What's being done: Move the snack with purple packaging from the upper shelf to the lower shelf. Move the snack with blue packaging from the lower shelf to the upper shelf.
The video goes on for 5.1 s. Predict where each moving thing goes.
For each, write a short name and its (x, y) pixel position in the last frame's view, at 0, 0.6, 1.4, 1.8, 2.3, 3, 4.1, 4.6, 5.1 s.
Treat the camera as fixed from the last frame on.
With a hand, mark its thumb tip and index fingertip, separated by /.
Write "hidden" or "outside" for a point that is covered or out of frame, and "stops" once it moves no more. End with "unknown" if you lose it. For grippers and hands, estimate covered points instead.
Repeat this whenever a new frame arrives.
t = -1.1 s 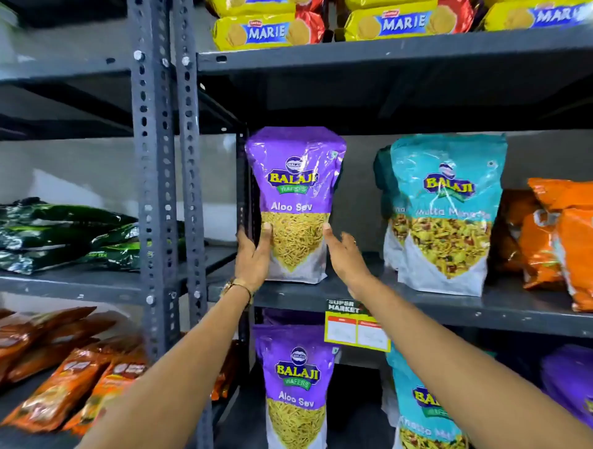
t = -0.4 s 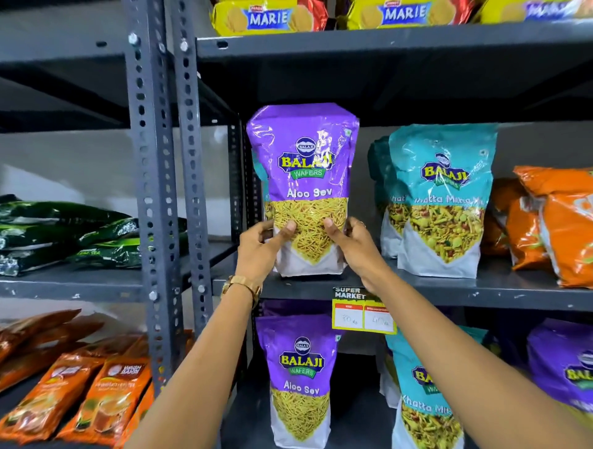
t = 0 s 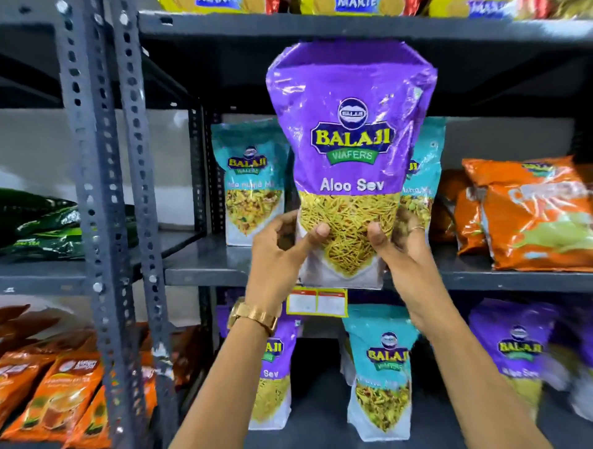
purple Balaji Aloo Sev snack pouch: (349, 176) (480, 348) (471, 370) (472, 365) stops
teal Balaji Khatta Mitha Mix snack pouch: (383, 372) (383, 372) (383, 372) (383, 372) (372, 366) (369, 422) (291, 157) (245, 184) (239, 182)
left hand: (325, 230)/(317, 217) (459, 399)/(430, 370) (456, 404)/(437, 382) (420, 392)/(387, 380) (390, 403)/(363, 379) outside/(355, 432) (291, 185)/(262, 177) (232, 200)/(225, 193) (222, 193)/(215, 198)
right hand: (372, 228)/(380, 202) (498, 405)/(497, 366) (485, 406)/(481, 388) (460, 413)/(457, 411) (388, 387)/(386, 382) outside/(394, 424) (303, 180)/(319, 175) (246, 222)/(274, 193) (235, 225)/(267, 202)

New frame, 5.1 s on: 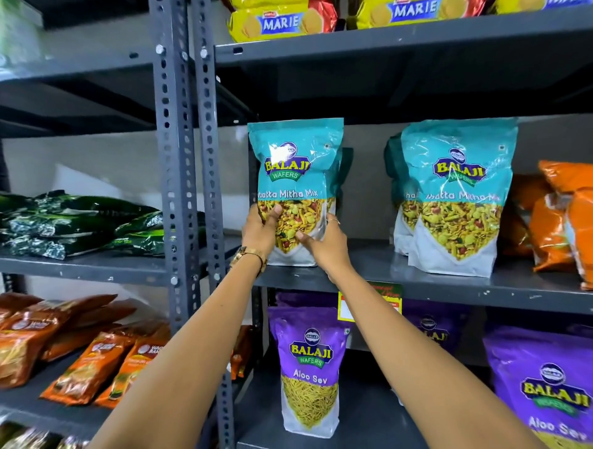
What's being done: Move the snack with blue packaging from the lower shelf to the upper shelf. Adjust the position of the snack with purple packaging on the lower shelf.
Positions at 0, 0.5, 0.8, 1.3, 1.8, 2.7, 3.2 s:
purple Balaji Aloo Sev snack pouch: (547, 398) (547, 398) (547, 398) (547, 398) (547, 398) (490, 397) (443, 381)
left hand: (280, 202)/(273, 206) (280, 200)/(271, 207) (284, 202)/(275, 208) (302, 208)/(272, 190) (465, 365)/(450, 328) (485, 430)/(464, 406) (440, 406)/(418, 391)
right hand: (291, 232)/(321, 210) (293, 232)/(321, 215) (295, 233)/(323, 213) (326, 230)/(343, 210) (554, 361)/(539, 349) (503, 430)/(518, 436) (454, 413)/(470, 416)

